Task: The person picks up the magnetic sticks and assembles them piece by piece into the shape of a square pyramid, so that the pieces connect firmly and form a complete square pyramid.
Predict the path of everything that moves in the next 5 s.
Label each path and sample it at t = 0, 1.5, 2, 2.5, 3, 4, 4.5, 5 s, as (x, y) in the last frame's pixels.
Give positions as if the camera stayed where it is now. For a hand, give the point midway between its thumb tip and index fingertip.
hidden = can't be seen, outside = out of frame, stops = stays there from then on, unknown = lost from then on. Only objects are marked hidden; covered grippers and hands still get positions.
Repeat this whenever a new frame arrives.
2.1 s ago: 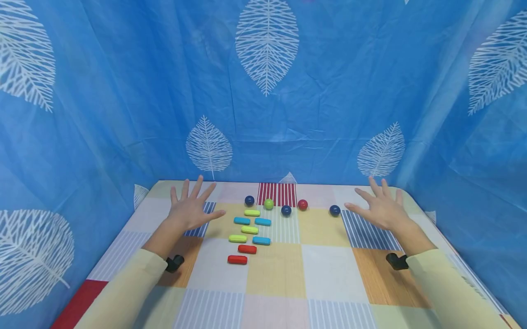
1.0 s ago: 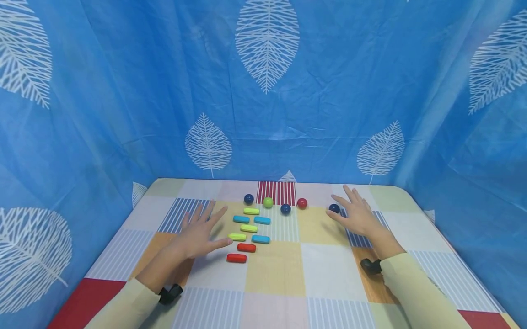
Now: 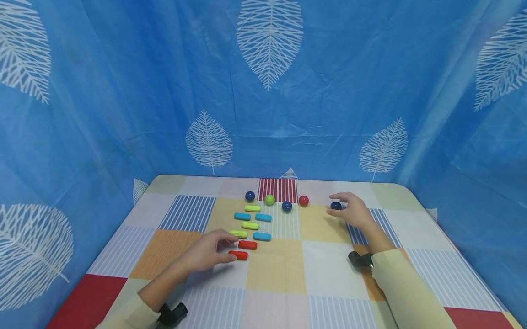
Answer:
dark blue magnetic ball: (336, 207) (333, 212) (328, 221) (324, 235) (321, 243) (323, 244) (327, 241) (328, 241)
red magnetic stick: (238, 255) (245, 252) (270, 242) (291, 241) (301, 242) (308, 244) (312, 241) (313, 241)
left hand: (239, 252) (248, 255) (273, 245) (295, 244) (306, 246) (296, 212) stops
right hand: (331, 205) (332, 212) (328, 223) (324, 236) (322, 246) (323, 246) (327, 244) (327, 244)

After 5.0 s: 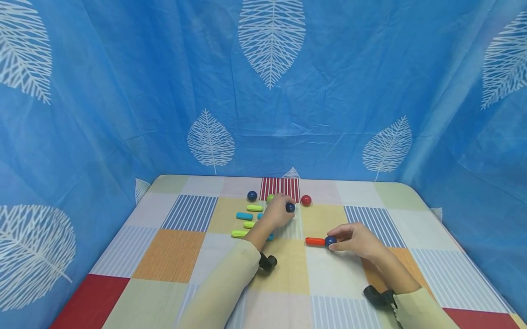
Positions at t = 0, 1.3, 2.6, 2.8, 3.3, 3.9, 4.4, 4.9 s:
dark blue magnetic ball: (331, 241) (332, 242) hidden hidden (331, 254) (337, 256) (332, 258) (332, 259)
red magnetic stick: (315, 241) (316, 241) (313, 242) (311, 243) (314, 243) (323, 242) stops
dark blue magnetic ball: (290, 207) (296, 237) (298, 241) (298, 241) (301, 236) (314, 231) (322, 229) (323, 230)
red magnetic stick: hidden hidden hidden hidden (251, 245) (252, 246) (261, 243) (273, 238)
left hand: (297, 209) (301, 240) (278, 239) (267, 243) (257, 250) (256, 251) (267, 248) (278, 243)
right hand: (330, 244) (331, 245) (317, 242) (314, 243) (315, 245) (320, 242) (324, 244) (325, 243)

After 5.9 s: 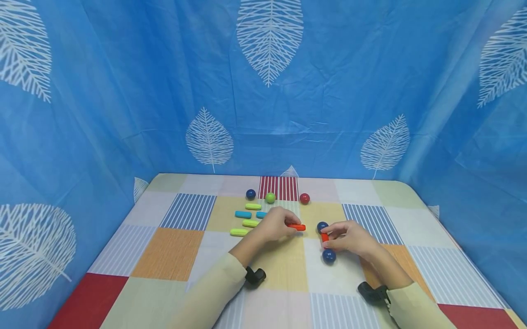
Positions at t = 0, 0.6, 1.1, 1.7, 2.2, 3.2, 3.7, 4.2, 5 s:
red magnetic stick: (296, 227) (308, 227) stops
red magnetic ball: (305, 198) (305, 198) (305, 198) (305, 198) (306, 198) (306, 205) (301, 209) (294, 218) (294, 226)
left hand: (301, 231) (312, 229) (313, 228) (305, 202) (311, 198) (313, 206) (308, 210) (300, 220) (300, 229)

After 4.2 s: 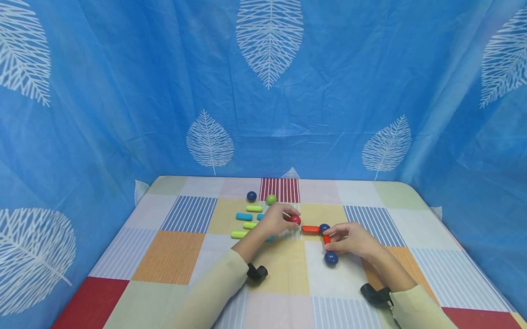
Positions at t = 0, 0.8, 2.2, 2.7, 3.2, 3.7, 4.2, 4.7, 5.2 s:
dark blue magnetic ball: (331, 259) (330, 258) (299, 250) (292, 248) (292, 248) (291, 249) (292, 249) (295, 250) (297, 249)
red magnetic stick: (327, 241) (327, 241) (314, 245) (308, 249) (309, 250) (308, 250) (308, 250) (312, 250) (314, 250)
dark blue magnetic ball: (324, 229) (324, 229) (327, 241) (324, 248) (324, 249) (324, 249) (324, 249) (328, 250) (330, 250)
red magnetic stick: (310, 229) (310, 229) (317, 228) (321, 233) (320, 234) (320, 234) (321, 234) (324, 234) (327, 234)
red magnetic ball: (295, 220) (295, 229) (310, 218) (320, 222) (317, 223) (318, 223) (319, 223) (322, 224) (324, 224)
left hand: (301, 222) (301, 231) (304, 254) (298, 252) (298, 252) (287, 243) (261, 229) (245, 232) (244, 236)

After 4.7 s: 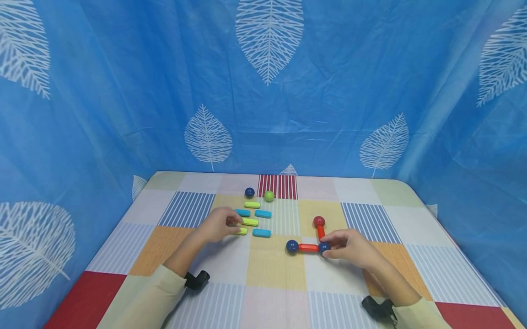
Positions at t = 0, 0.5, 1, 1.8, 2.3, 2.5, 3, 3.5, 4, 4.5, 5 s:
lime green magnetic stick: (240, 231) (238, 230) (238, 230) (264, 223) (289, 222) (298, 221) (304, 221) stops
left hand: (243, 229) (241, 233) (242, 234) (269, 226) (295, 225) (303, 224) (309, 224) stops
right hand: (323, 250) (326, 250) (326, 250) (325, 249) (326, 250) (326, 250) (326, 249) (326, 250) (326, 249) (326, 232) (321, 221)

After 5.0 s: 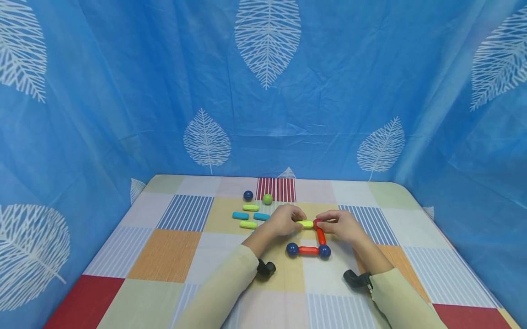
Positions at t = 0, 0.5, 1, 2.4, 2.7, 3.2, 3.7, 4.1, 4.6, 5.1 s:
lime green magnetic ball: (267, 199) (268, 199) (269, 199) (285, 214) (288, 223) stops
left hand: (307, 224) (280, 199) (272, 196) (290, 216) (293, 225) (296, 225) (283, 222) (272, 229) (267, 237) (268, 239)

